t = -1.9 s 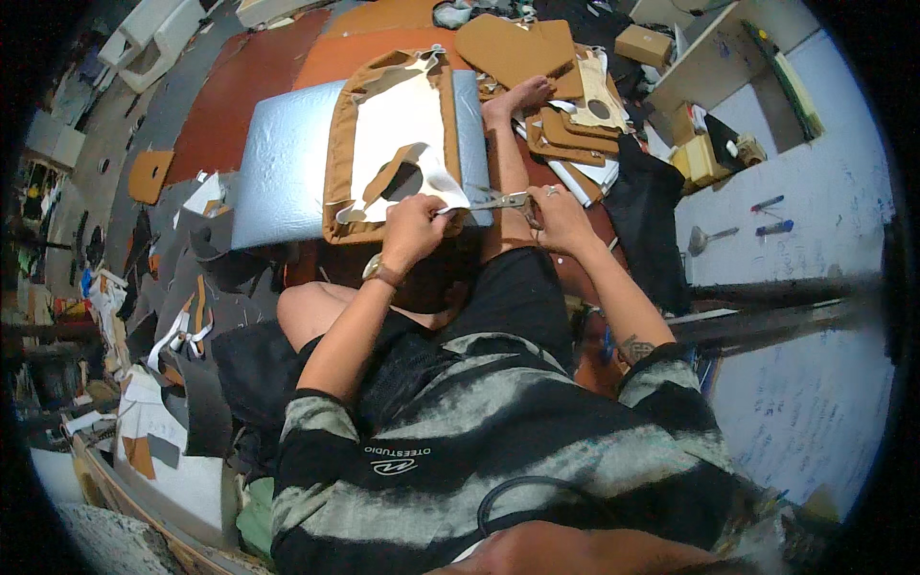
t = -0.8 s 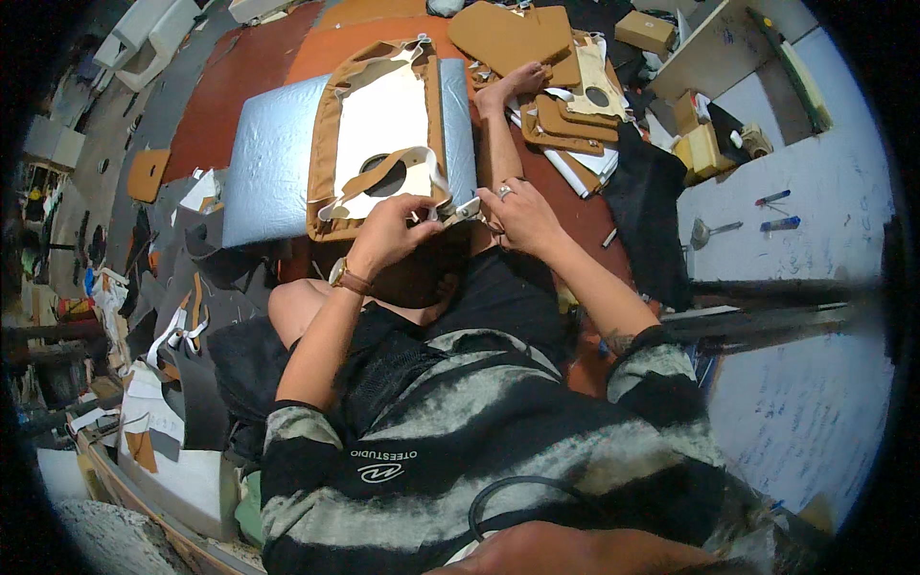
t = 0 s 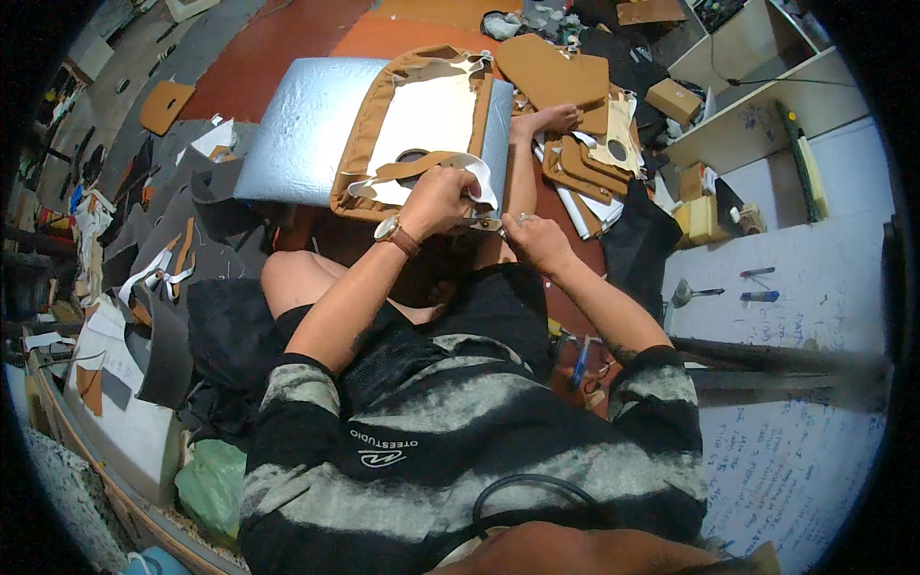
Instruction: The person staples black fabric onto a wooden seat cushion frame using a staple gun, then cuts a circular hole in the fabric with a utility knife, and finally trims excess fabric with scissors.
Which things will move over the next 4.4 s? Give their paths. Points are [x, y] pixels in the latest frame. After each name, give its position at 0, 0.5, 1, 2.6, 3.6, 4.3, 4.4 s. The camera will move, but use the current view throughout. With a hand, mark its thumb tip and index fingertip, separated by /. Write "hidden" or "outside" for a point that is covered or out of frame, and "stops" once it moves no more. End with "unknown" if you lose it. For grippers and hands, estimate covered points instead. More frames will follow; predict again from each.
wooden panel covered in tan leather: [418, 129] [414, 133] [415, 132] [422, 152] [423, 151] stops
metal scissors: [489, 224] hidden hidden [538, 242] [489, 264] [512, 247] hidden
long tan and white leather strip: [443, 158] [440, 159] [480, 184] [488, 160] [488, 164] [500, 155] [501, 154]
left hand: [466, 201]/[471, 193] [510, 216]/[515, 207] [588, 229]/[596, 223] [461, 257]/[464, 239] [470, 240]/[475, 235] [504, 244]/[498, 235] [504, 233]/[500, 226]
right hand: [515, 238]/[505, 213] [476, 243]/[470, 209] [434, 239]/[415, 206] [537, 275]/[550, 237] [500, 291]/[501, 254] [512, 280]/[512, 245] [510, 282]/[508, 252]

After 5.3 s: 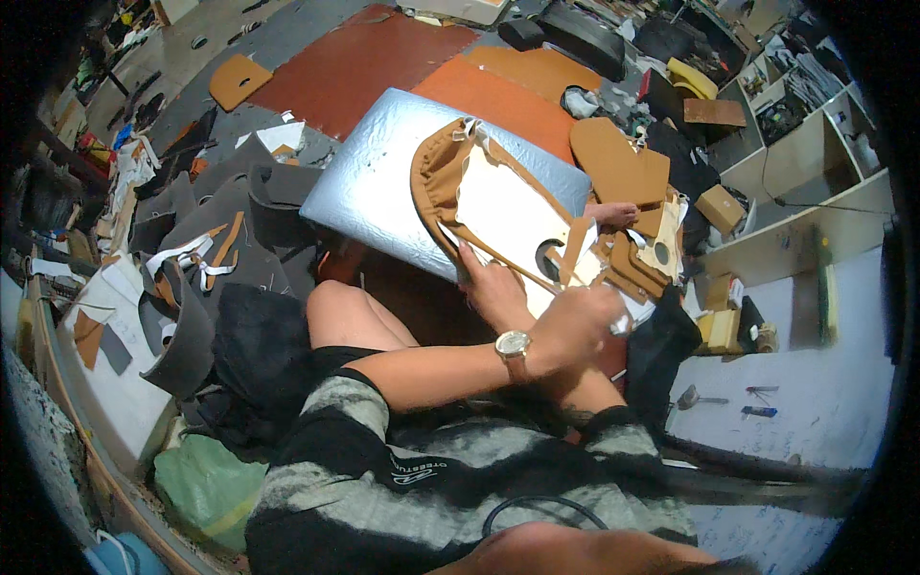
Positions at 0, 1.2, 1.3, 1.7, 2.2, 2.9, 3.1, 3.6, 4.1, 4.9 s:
wooden panel covered in tan leather: [499, 211] [485, 217] [486, 216] [489, 218] [483, 224] [482, 232] [488, 222] [489, 229] [497, 227] [533, 260]
metal scissors: hidden [543, 287] [539, 287] [517, 288] [509, 296] [498, 309] [494, 313] [479, 311] hidden hidden
long tan and white leather strip: [572, 250] [562, 235] [561, 237] [555, 247] [565, 262] [573, 256] [568, 258] [555, 262] [561, 259] [575, 333]
left hand: [602, 326]/[613, 319] [511, 286]/[498, 274] [509, 286]/[502, 275] [507, 280]/[503, 273] [547, 280]/[537, 278] [593, 322]/[582, 315] [544, 291]/[533, 255] [447, 296]/[447, 284] [476, 300]/[473, 291] [556, 379]/[566, 368]
right hand: [468, 290]/[468, 246] [563, 316]/[556, 270] [555, 315]/[545, 267] [540, 314]/[524, 280] [521, 306]/[523, 302] [510, 329]/[501, 302] [511, 334]/[501, 303] [489, 340]/[488, 297] [472, 334]/[479, 309] [502, 347]/[497, 328]

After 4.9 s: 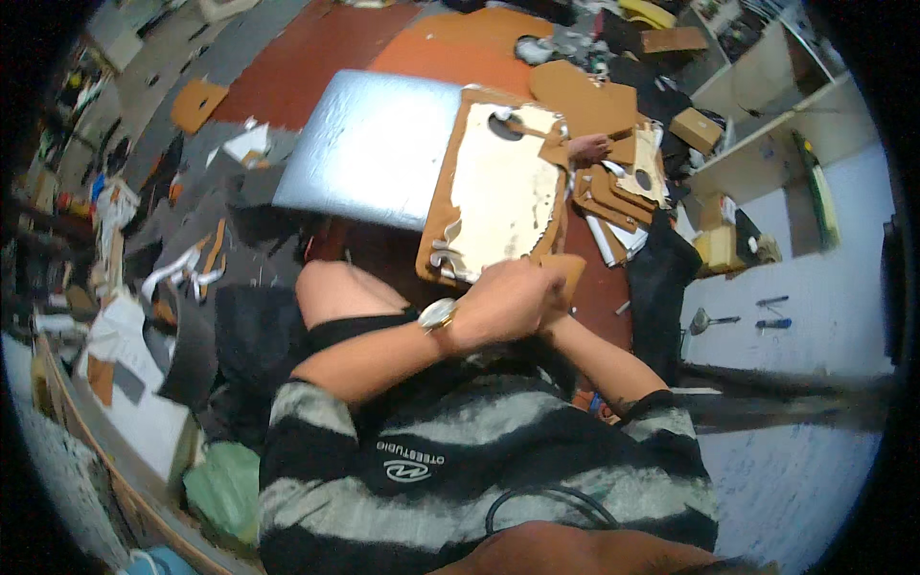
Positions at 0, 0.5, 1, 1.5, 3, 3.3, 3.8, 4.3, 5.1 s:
wooden panel covered in tan leather: [497, 194] [572, 170] [491, 191] [471, 153] [440, 171] stops
metal scissors: hidden [522, 313] [526, 259] [539, 198] [560, 248] [565, 257] [556, 243] stops
long tan and white leather strip: [563, 264] [476, 110] stops
left hand: [546, 306]/[554, 293] [473, 208]/[482, 194] [465, 191]/[463, 169] [460, 200]/[461, 194] [542, 226]/[525, 221] [540, 226]/[528, 226] [547, 229]/[536, 228] [526, 230]/[531, 229] [532, 236]/[528, 230]
right hand: [493, 293]/[484, 275] [524, 337]/[523, 310] [510, 285]/[534, 264] [529, 224]/[553, 199] [573, 276]/[580, 234] [578, 284]/[584, 242] [567, 269]/[569, 228] [563, 264]/[562, 224] [574, 268]/[567, 234]

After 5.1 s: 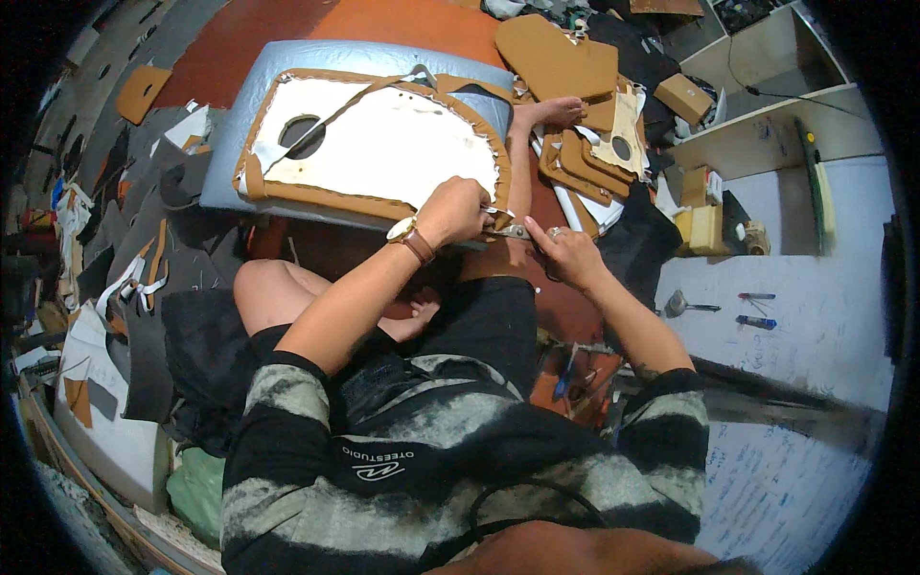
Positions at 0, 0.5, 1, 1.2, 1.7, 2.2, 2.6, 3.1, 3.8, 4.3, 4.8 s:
wooden panel covered in tan leather: [374, 147] [372, 144] [374, 151] [372, 151] [378, 145] [375, 134] [371, 139] [371, 139] [390, 146] [439, 211] [443, 208]
metal scissors: [512, 231] [504, 230] [449, 210] [427, 202] [372, 184] [461, 167] [464, 169] [546, 164] [555, 232] [419, 259] [459, 307]
long tan and white leather strip: [418, 75] [418, 75] [418, 75] [418, 75] [418, 75] [190, 116] [177, 141] stops
small tan leather scrap: [253, 175] [253, 175] [253, 175] [253, 175] [253, 175] [273, 176] [104, 355] hidden hidden hidden hidden
left hand: [485, 220]/[481, 213] [490, 200]/[480, 198] [498, 222]/[496, 210] [506, 214]/[505, 206] [627, 181]/[625, 168] [294, 190]/[275, 180] [109, 326]/[114, 327] [397, 514]/[429, 488] [252, 196]/[256, 192] [350, 272]/[360, 259] [368, 282]/[374, 265]
right hand: [536, 252]/[527, 217] [525, 261]/[515, 223] [504, 266]/[502, 237] [495, 259]/[496, 234] [394, 229]/[384, 184] [465, 212]/[470, 162] [466, 211]/[471, 161] [517, 192]/[546, 171] [532, 243]/[552, 230] [422, 285]/[424, 270] [457, 321]/[455, 318]

